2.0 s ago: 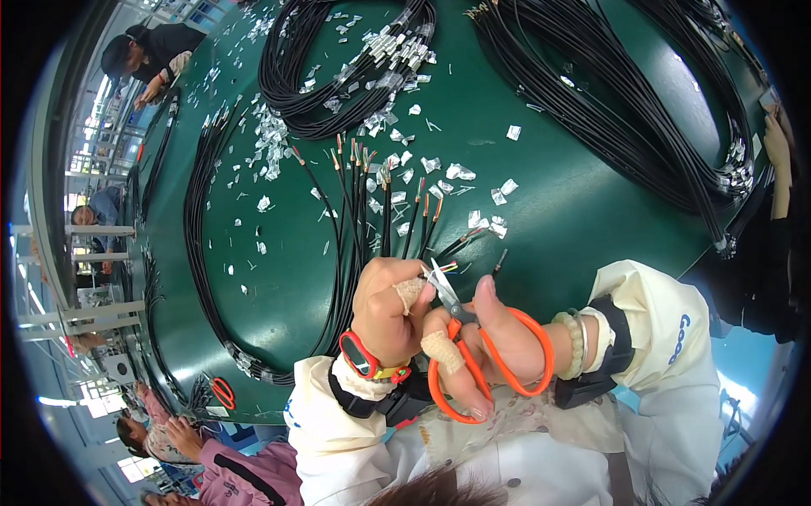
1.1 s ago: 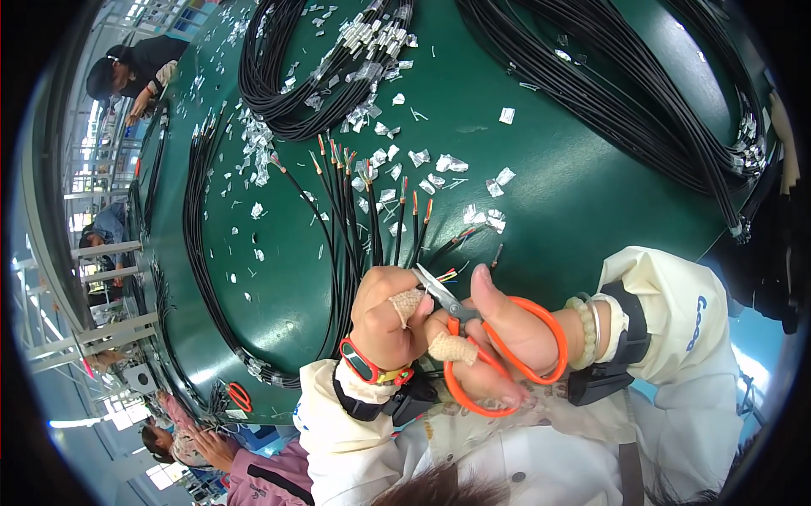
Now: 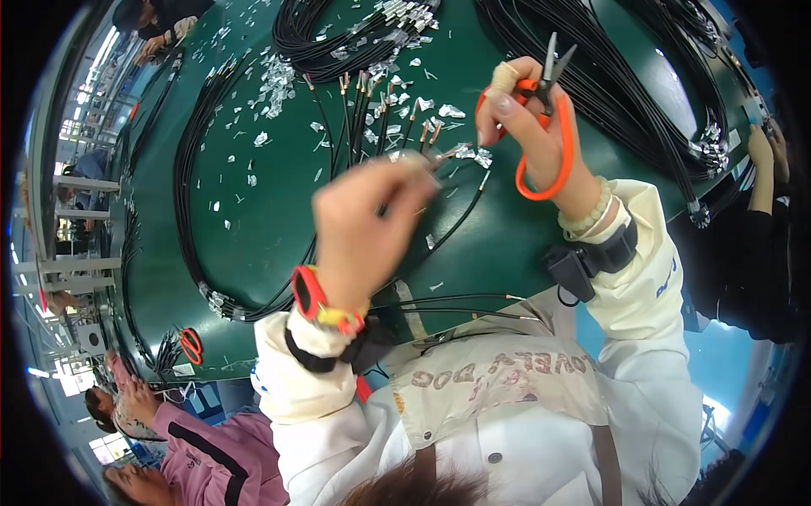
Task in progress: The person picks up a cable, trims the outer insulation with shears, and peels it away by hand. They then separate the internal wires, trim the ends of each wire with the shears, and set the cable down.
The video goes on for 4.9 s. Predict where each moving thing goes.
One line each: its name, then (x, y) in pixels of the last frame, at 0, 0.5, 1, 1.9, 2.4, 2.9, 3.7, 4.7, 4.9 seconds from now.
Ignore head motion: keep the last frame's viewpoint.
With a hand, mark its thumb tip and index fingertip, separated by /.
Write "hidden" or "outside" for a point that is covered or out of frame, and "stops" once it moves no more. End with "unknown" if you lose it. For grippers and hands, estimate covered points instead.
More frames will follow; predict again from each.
orange-handled shears: (542, 111) (560, 134) (472, 148) (475, 99) (487, 85) (477, 104) (478, 131) (482, 100) (481, 99)
black cable: (395, 196) (442, 185) hidden hidden hidden hidden hidden hidden hidden
black cable: (461, 219) (461, 219) (446, 185) (443, 165) (443, 164) (429, 159) (433, 159) (424, 150) (422, 149)
left hand: (430, 196)/(421, 174) (484, 238)/(482, 221) (421, 184)/(416, 186) (412, 123)/(422, 132) (422, 115)/(436, 133) (412, 103)/(431, 119) (441, 102)/(445, 102) (426, 96)/(437, 104) (424, 95)/(436, 103)
right hand: (505, 89)/(493, 91) (536, 103)/(531, 106) (427, 155)/(451, 140) (434, 117)/(456, 94) (441, 106)/(468, 85) (440, 114)/(457, 95) (454, 162)/(476, 125) (482, 103)/(458, 54) (481, 104)/(459, 53)

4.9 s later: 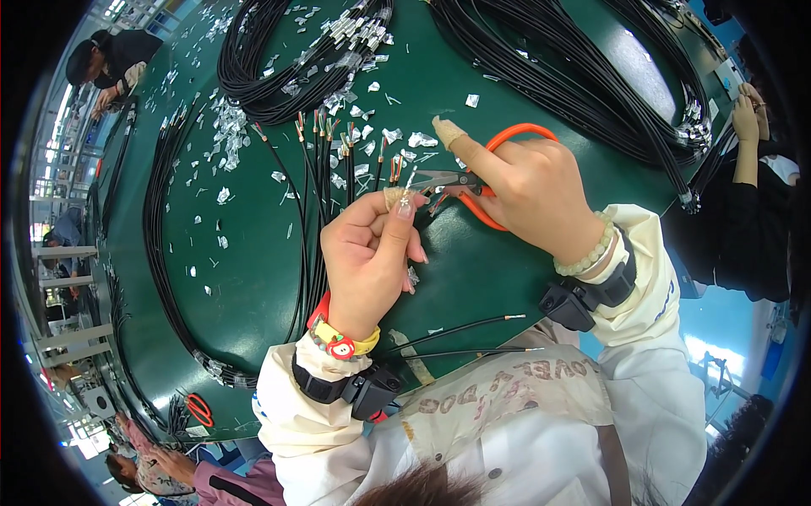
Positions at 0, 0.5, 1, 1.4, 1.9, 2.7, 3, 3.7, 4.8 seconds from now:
orange-handled shears: (479, 182) (497, 185) (495, 187) (495, 197) (496, 209) (493, 192) (489, 193) (491, 189) (496, 191)
black cable: (403, 205) (415, 205) (422, 206) (406, 208) (437, 207) (426, 210) stops
left hand: (408, 200)/(422, 200) (423, 204)/(436, 204) (434, 205)/(437, 202) (414, 203)/(426, 202) (446, 205)/(451, 207) (431, 207)/(439, 208) (433, 210)/(438, 208) (428, 213)/(437, 215) (428, 219)/(432, 216)
right hand: (477, 182)/(445, 124) (486, 185)/(462, 131) (504, 176)/(470, 141) (463, 237)/(460, 157) (473, 255)/(477, 176) (474, 206)/(472, 143) (473, 206)/(469, 146) (495, 184)/(469, 154) (496, 186)/(469, 156)

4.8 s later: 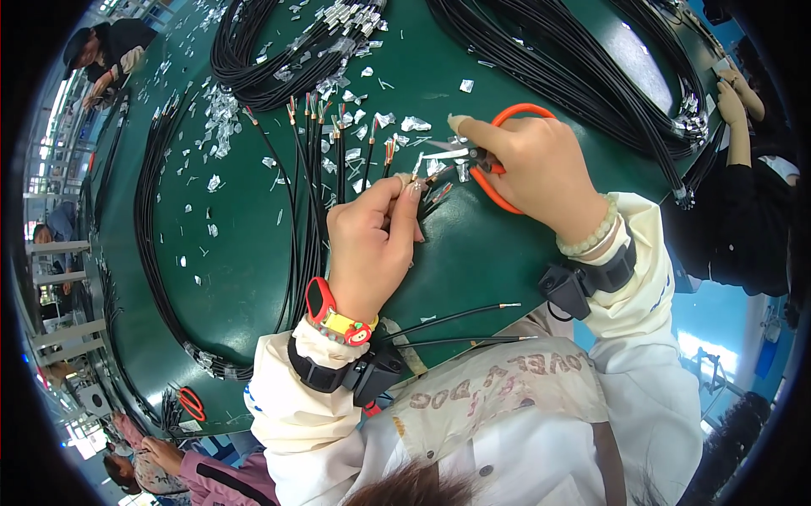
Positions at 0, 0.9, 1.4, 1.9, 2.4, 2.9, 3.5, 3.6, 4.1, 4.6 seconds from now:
orange-handled shears: (489, 159) outside outside (228, 498) (462, 245) (562, 205) (530, 225) (508, 224) (523, 242) hidden
black cable: (412, 187) hidden hidden (190, 471) (377, 284) (460, 238) (431, 238) (424, 243) (401, 274) hidden
left hand: (415, 189)/(418, 187) outside outside (195, 486)/(192, 475) (389, 278)/(404, 263) (458, 235)/(476, 240) (448, 245)/(453, 241) (442, 251)/(448, 247) (421, 276)/(433, 262) (674, 469)/(668, 469)
right hand: (488, 155)/(458, 121) outside outside (202, 474)/(193, 472) (400, 251)/(435, 226) (487, 215)/(532, 181) (475, 226)/(521, 208) (466, 231)/(510, 218) (468, 251)/(499, 272) (714, 435)/(709, 455)

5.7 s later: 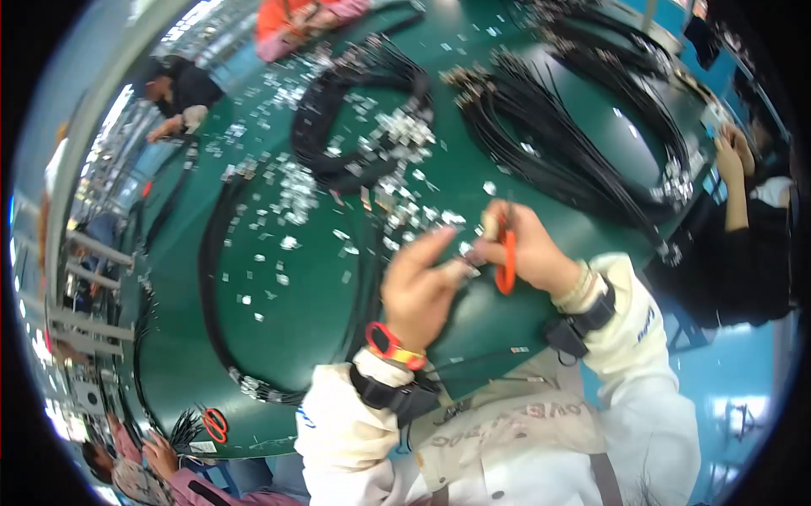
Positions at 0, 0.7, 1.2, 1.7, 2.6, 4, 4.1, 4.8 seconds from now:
orange-handled shears: (507, 250) (655, 157) (673, 163) (678, 165) (691, 169) (670, 181) (671, 180) (689, 159)
black cable: (461, 263) (616, 156) (632, 157) (614, 164) (634, 168) (615, 176) (616, 176) (608, 181)
black cable: (475, 358) (475, 358) (475, 358) (475, 358) (475, 358) (475, 358) (475, 358) (577, 262)
left hand: (464, 263)/(461, 260) (626, 159)/(635, 154) (646, 160)/(654, 155) (628, 158)/(634, 156) (644, 165)/(660, 161) (628, 175)/(640, 180) (628, 173)/(639, 176) (625, 244)/(628, 230)
right hand: (475, 244)/(489, 233) (639, 143)/(641, 144) (661, 155)/(662, 150) (671, 144)/(653, 144) (686, 157)/(670, 149) (666, 173)/(657, 212) (669, 170)/(657, 211) (688, 130)/(669, 133)

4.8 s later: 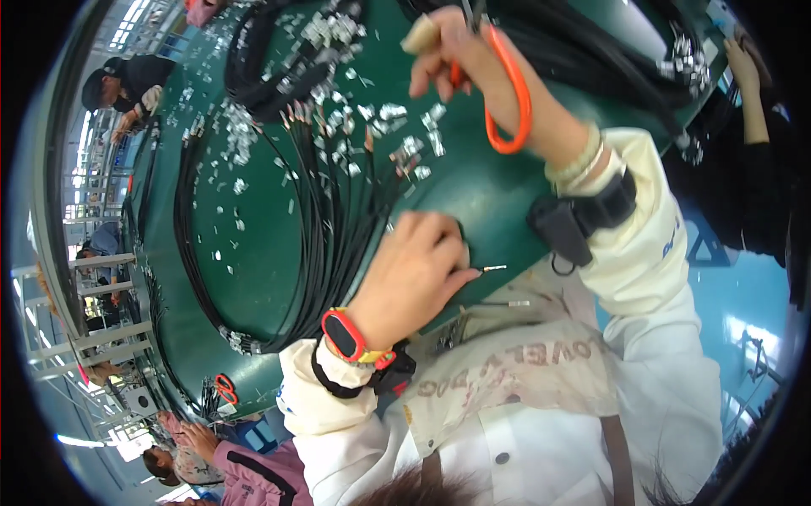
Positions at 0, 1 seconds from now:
orange-handled shears: (497, 70) (358, 174)
black cable: (456, 273) (330, 215)
left hand: (462, 272)/(454, 253) (320, 217)/(319, 208)
right hand: (443, 21)/(427, 52) (324, 193)/(329, 169)

